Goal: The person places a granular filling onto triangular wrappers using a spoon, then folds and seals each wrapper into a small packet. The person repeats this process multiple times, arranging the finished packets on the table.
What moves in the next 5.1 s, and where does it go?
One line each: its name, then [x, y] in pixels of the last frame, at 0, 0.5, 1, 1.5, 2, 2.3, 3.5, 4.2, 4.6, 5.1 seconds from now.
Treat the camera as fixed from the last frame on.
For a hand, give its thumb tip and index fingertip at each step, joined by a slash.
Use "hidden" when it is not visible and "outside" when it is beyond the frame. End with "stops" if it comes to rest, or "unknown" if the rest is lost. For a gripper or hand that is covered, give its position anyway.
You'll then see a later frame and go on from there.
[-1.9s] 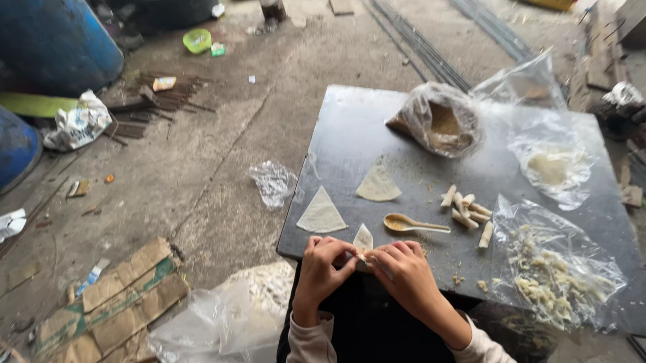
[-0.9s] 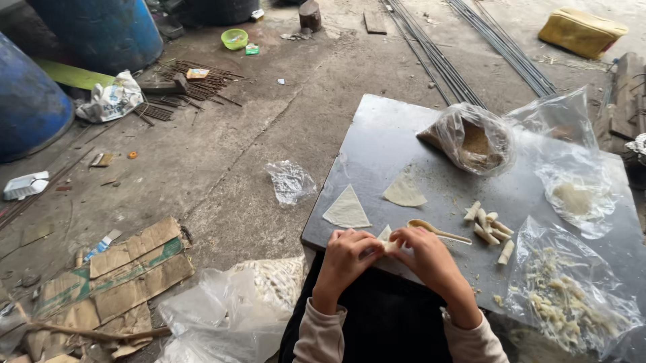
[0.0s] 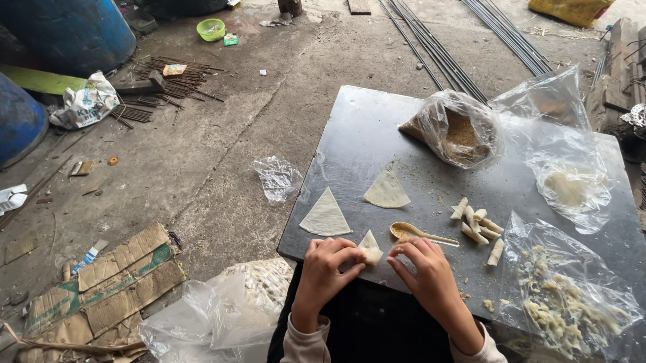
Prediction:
left hand: [363, 267]/[360, 258] [365, 268]/[361, 259] [364, 263]/[361, 256] [363, 259]/[360, 255] [364, 263]/[362, 255] [361, 258]/[361, 252] [363, 253]/[358, 248] [363, 251]/[359, 245] [363, 250]/[362, 242] [362, 251]/[362, 239]
right hand: [388, 264]/[392, 254] [378, 260]/[381, 256] [374, 268]/[375, 258] [373, 263]/[373, 257] [374, 259]/[372, 254] [369, 262]/[370, 255] [370, 261]/[369, 246] [371, 255]/[370, 244] [373, 253]/[371, 242] [370, 254]/[371, 236]

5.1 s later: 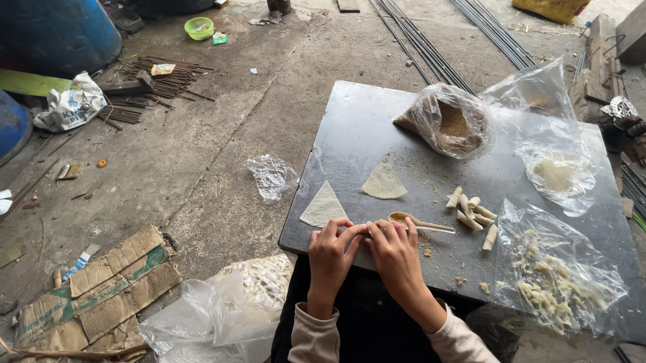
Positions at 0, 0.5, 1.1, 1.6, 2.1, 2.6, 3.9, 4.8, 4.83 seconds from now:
triangular pastry wrapper: [367, 232] [432, 192] [497, 201] stops
triangular pastry wrapper: [384, 182] [384, 182] [393, 182] [387, 165] [388, 229] [377, 232] [373, 238] stops
triangular pastry wrapper: [323, 207] [323, 207] [332, 194] [339, 201] stops
white plastic spoon: [411, 220] [411, 220] [416, 223] [417, 217] [443, 212] [390, 229] [431, 235] [444, 233] [444, 232]
left hand: [361, 238]/[361, 226] [366, 232]/[367, 216] [384, 186]/[382, 182] [380, 163]/[378, 162] [384, 241]/[386, 224] [366, 251]/[368, 243] [370, 248]/[369, 239] [363, 239]/[362, 231] [363, 238]/[362, 231]
right hand: [369, 240]/[370, 223] [436, 201]/[439, 193] [428, 236]/[434, 226] [434, 221]/[435, 222] [465, 220]/[462, 219] [406, 229]/[405, 223] [457, 258]/[450, 236] [456, 262]/[464, 242] [456, 262]/[463, 240]

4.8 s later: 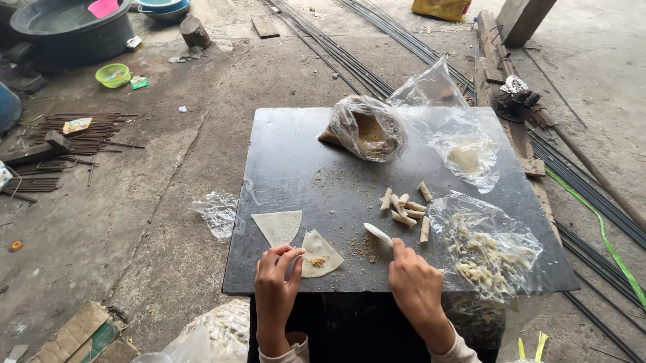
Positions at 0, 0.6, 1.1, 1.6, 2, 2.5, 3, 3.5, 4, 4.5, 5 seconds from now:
white plastic spoon: [378, 233] [380, 216] [360, 205] [343, 163] [352, 204] [382, 172] [372, 188] [369, 198] [345, 169] [364, 175] [362, 221]
right hand: [396, 258]/[398, 236] [400, 240]/[397, 213] [385, 216]/[374, 198] [355, 164]/[360, 160] [368, 215]/[367, 201] [394, 177]/[397, 181] [386, 198]/[390, 190] [383, 212]/[385, 201] [354, 180]/[360, 173] [379, 182]/[382, 183] [378, 227]/[383, 224]

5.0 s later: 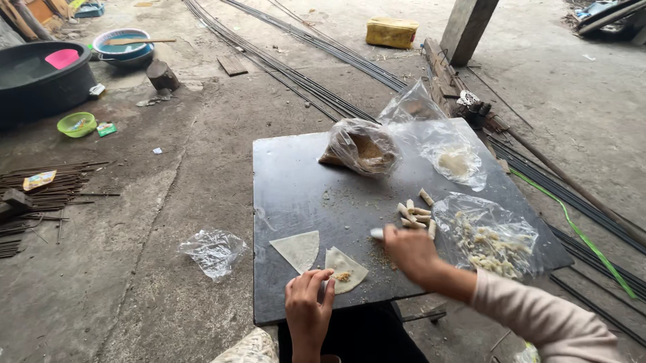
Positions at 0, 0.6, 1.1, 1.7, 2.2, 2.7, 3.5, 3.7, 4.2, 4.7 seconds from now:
white plastic spoon: [378, 233] [381, 234] [388, 237] [396, 241] [396, 239] [397, 237] [394, 218] [371, 183] [381, 248] [385, 245]
right hand: [394, 237]/[398, 233] [399, 237]/[405, 235] [431, 221]/[431, 222] [410, 252]/[414, 241] [425, 235]/[426, 232] [411, 243]/[413, 234] [410, 224]/[417, 225] [382, 186]/[388, 185] [399, 252]/[397, 241] [401, 254]/[400, 240]

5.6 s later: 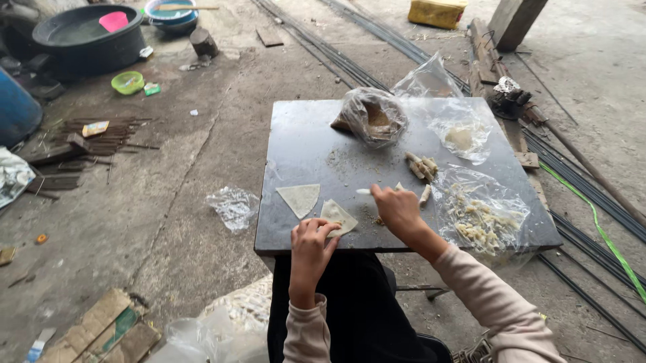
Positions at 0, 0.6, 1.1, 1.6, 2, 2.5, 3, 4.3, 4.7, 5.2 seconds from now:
white plastic spoon: [364, 192] [362, 240] [388, 228] [414, 243] [411, 239] [418, 238] [411, 231] [394, 230] [383, 214] [359, 205]
left hand: [338, 238]/[337, 228] [326, 234]/[322, 231] [323, 236]/[319, 231] [322, 236]/[316, 229] [319, 235]/[316, 228] [319, 235]/[316, 229] [329, 233]/[326, 228] [368, 241]/[365, 230] [372, 242]/[370, 231] [369, 242]/[368, 234]
right hand: [381, 196]/[382, 198] [369, 246]/[370, 228] [397, 238]/[399, 218] [427, 258]/[425, 237] [423, 252]/[422, 232] [435, 251]/[426, 230] [426, 239]/[419, 222] [405, 239]/[408, 225] [394, 226]/[392, 209] [376, 215]/[363, 197]

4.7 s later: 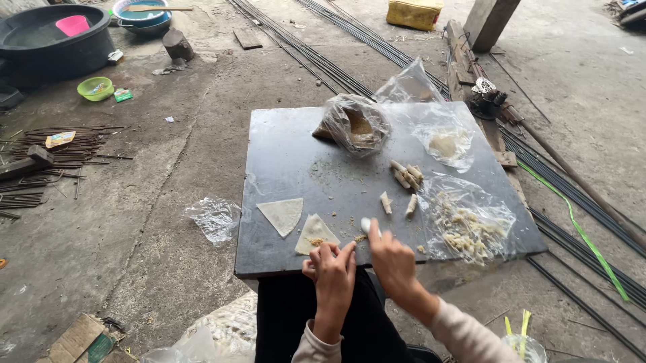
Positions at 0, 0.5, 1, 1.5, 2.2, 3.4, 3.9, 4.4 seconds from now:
white plastic spoon: [366, 226] [341, 218] [387, 215] [380, 227] [373, 230] [315, 231] [354, 216] [381, 254]
left hand: [355, 257]/[353, 245] [352, 257]/[351, 248] [361, 258]/[350, 241] [376, 257]/[353, 236] [378, 253]/[363, 228] [296, 256]/[289, 250] [313, 254]/[308, 248] [348, 259]/[346, 250]
right hand: [378, 238]/[376, 220] [359, 227]/[345, 209] [397, 224]/[400, 214] [394, 232]/[396, 229] [380, 246]/[387, 237] [339, 235]/[328, 220] [371, 220]/[365, 208] [401, 262]/[390, 245]

